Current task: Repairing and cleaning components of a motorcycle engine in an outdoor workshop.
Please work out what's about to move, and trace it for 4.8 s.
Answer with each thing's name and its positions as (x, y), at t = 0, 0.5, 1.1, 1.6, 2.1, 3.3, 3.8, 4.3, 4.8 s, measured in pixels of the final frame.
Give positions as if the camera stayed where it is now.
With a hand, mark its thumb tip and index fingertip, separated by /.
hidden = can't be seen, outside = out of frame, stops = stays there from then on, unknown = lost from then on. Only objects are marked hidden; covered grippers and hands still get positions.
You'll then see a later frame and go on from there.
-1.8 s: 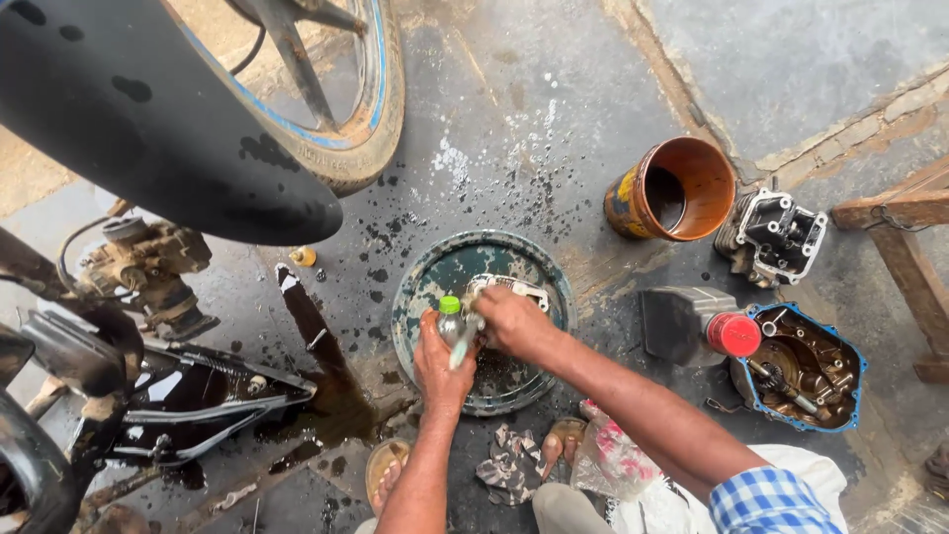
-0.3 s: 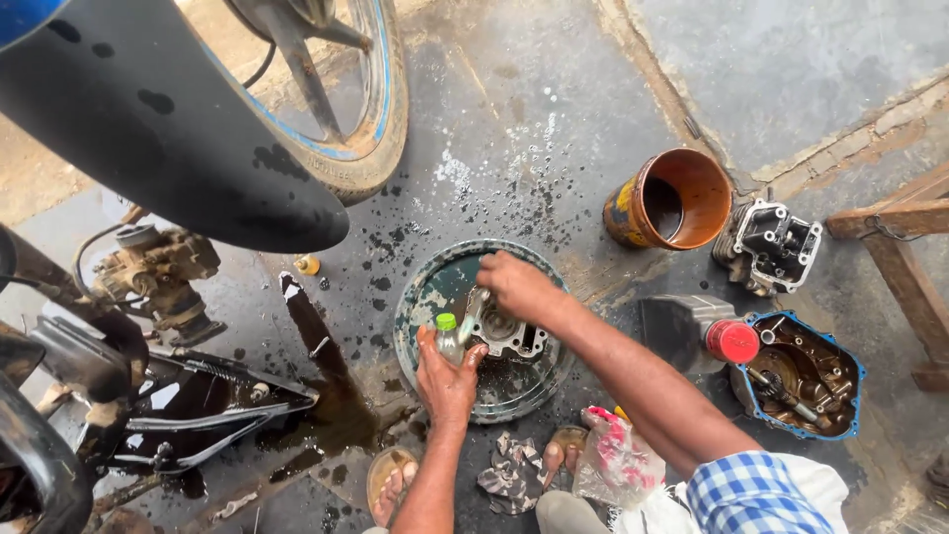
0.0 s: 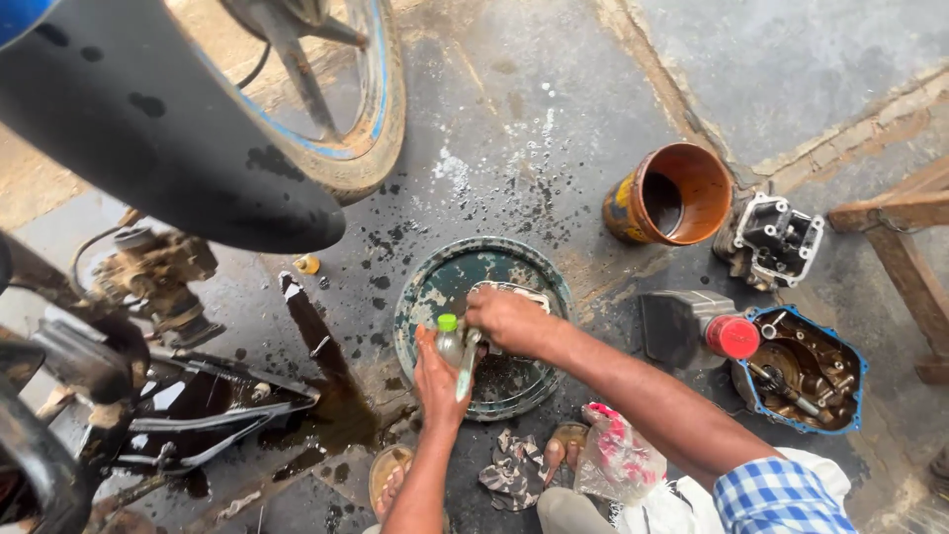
clear plastic bottle with green cap: (449, 341) (389, 365) (468, 411) (465, 405) (338, 342) (348, 336) stops
cleaning brush with pale green handle: (467, 363) (454, 380) (490, 303) (458, 326) (488, 324) (572, 289) (571, 342) (528, 336) (515, 316)
silver engine cylinder block: (509, 314) (508, 306) (498, 318) (505, 312) (503, 315) (500, 313) (488, 328) stops
left hand: (483, 345)/(424, 322) (415, 362)/(355, 335) (486, 393)/(449, 368) (486, 391)/(453, 365) (368, 339)/(301, 314) (500, 319)/(441, 278) (481, 374)/(501, 287) (481, 370)/(491, 283) (486, 372)/(485, 270)
right hand: (478, 323)/(470, 325) (488, 338)/(473, 331) (482, 311)/(493, 301) (477, 341)/(478, 329) (479, 334)/(478, 328) (535, 288)/(539, 274) (534, 337)/(537, 324) (530, 322)/(518, 305) (528, 327)/(519, 300)

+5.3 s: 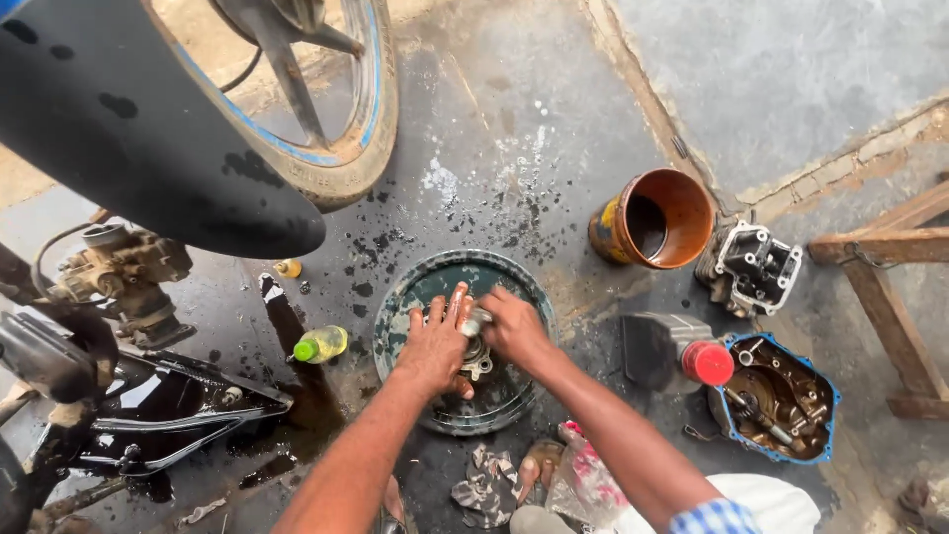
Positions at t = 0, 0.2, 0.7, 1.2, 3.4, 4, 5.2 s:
cleaning brush with pale green handle: (477, 320) (499, 337) (476, 311) (534, 330) hidden (501, 305) (519, 331)
silver engine cylinder block: (463, 341) (472, 346) (464, 338) (458, 344) hidden (472, 320) (473, 322)
left hand: (463, 399)/(463, 297) (464, 397)/(459, 294) (465, 395)/(461, 291) (423, 386)/(438, 295) (530, 327)/(528, 286) (492, 365)/(463, 289) (501, 362)/(454, 298)
right hand: (495, 325)/(485, 307) (512, 340)/(501, 323) (488, 310)/(481, 293) (510, 330)/(514, 317) (503, 340)/(508, 319) (494, 308)/(498, 294) (503, 324)/(505, 315)

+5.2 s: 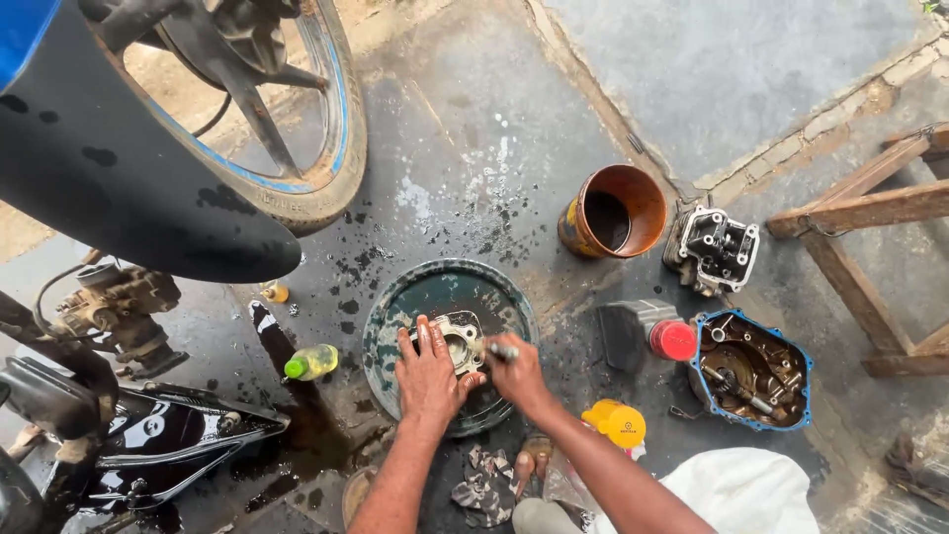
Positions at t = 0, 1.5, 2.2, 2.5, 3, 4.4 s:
cleaning brush with pale green handle: (498, 350) (507, 338) (508, 325) (508, 319) (514, 357) (510, 343)
silver engine cylinder block: (454, 346) (466, 356) (445, 341) (465, 364) (465, 361) (470, 354)
left hand: (483, 382)/(431, 323) (455, 403)/(441, 352) (536, 406)/(555, 360) (462, 370)/(477, 318) (454, 411)/(458, 317) (504, 391)/(442, 332)
right hand: (482, 344)/(483, 335) (489, 346)/(493, 335) (501, 381)/(498, 359) (494, 347)/(497, 339) (501, 353)/(503, 348) (501, 357)/(505, 347)

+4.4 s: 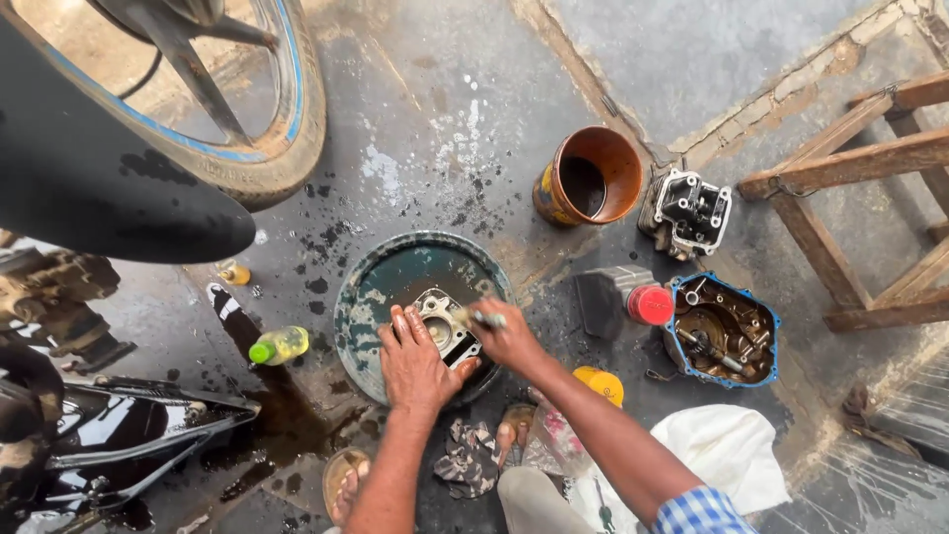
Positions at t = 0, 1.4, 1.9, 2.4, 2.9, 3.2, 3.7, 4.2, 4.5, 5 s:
cleaning brush with pale green handle: (480, 317) (481, 305) (486, 308) (478, 289) (491, 300) (499, 340) (500, 312) (484, 317) (488, 295) (481, 321)
left hand: (476, 366)/(409, 309) (457, 374)/(420, 297) (461, 377)/(421, 300) (466, 369)/(416, 303) (465, 370)/(417, 302) (472, 370)/(415, 308) (478, 359)/(410, 310) (456, 392)/(430, 313) (468, 370)/(417, 305) (472, 376)/(418, 314)
right hand: (472, 333)/(475, 322) (473, 316)/(472, 299) (479, 309)/(483, 303) (475, 306)/(476, 297) (495, 311)/(491, 300) (488, 338)/(489, 329) (487, 331)/(490, 329) (482, 330)/(482, 318) (479, 319)/(481, 316) (479, 335)/(475, 323)

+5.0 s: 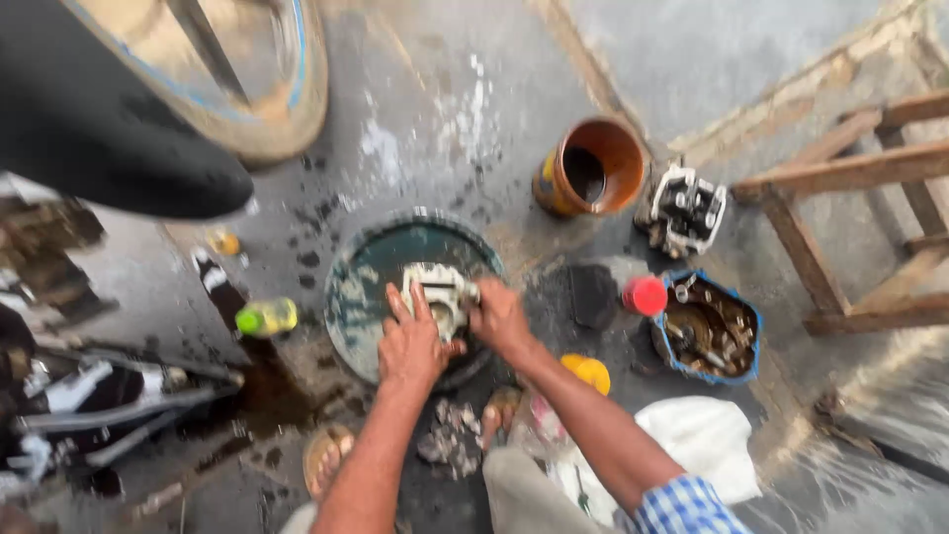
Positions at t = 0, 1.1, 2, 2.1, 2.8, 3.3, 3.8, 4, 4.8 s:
cleaning brush with pale green handle: (472, 294) (448, 310) (484, 281) (486, 287) (475, 303) (467, 331) (463, 326) (448, 283) (446, 316)
silver engine cylinder block: (436, 301) (431, 297) (428, 298) (429, 302) (427, 299) (429, 312) (429, 307) (422, 301) (422, 315)
left hand: (458, 349)/(408, 283) (452, 345)/(404, 277) (443, 353)/(407, 272) (445, 354)/(408, 277) (447, 355)/(421, 280) (448, 354)/(417, 281) (445, 350)/(408, 272) (449, 354)/(404, 280) (424, 363)/(403, 280)
right hand: (468, 308)/(466, 296) (471, 303)/(461, 290) (485, 293)/(481, 278) (473, 293)/(472, 278) (467, 308)/(469, 300) (473, 323)/(468, 307) (458, 323)/(460, 315) (451, 305)/(456, 297) (454, 322)/(447, 301)

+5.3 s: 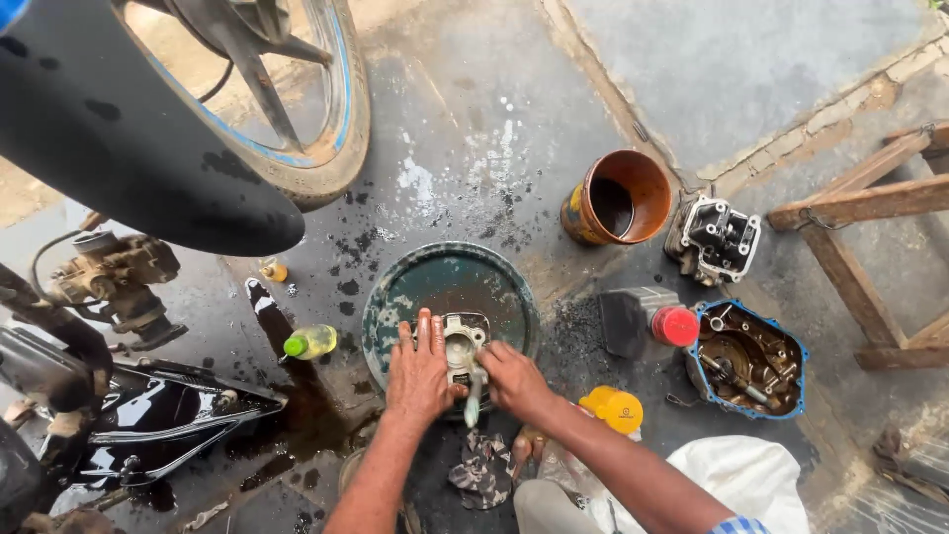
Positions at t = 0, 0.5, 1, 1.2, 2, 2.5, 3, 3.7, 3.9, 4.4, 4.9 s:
cleaning brush with pale green handle: (474, 392) (500, 313) (522, 313) (492, 317) (495, 295) (508, 334) (511, 311) (491, 320) (502, 342) (483, 338) (499, 315)
silver engine cylinder block: (458, 350) (454, 342) (452, 332) (453, 335) (452, 334) (457, 343) stops
left hand: (459, 388)/(431, 311) (471, 388)/(423, 322) (483, 370)/(414, 322) (471, 385)/(430, 315) (485, 378)/(427, 324) (485, 379)/(428, 325) (474, 389)/(427, 323) (472, 391)/(437, 321) stops
right hand: (493, 360)/(476, 338) (485, 330)/(489, 324) (504, 324)/(507, 309) (488, 322)/(492, 314) (487, 314)/(490, 312) (497, 331)/(498, 328) (488, 321)/(489, 314) (485, 330)/(490, 318) (491, 340)/(492, 329) (490, 341)/(484, 328) (489, 328)/(494, 322)

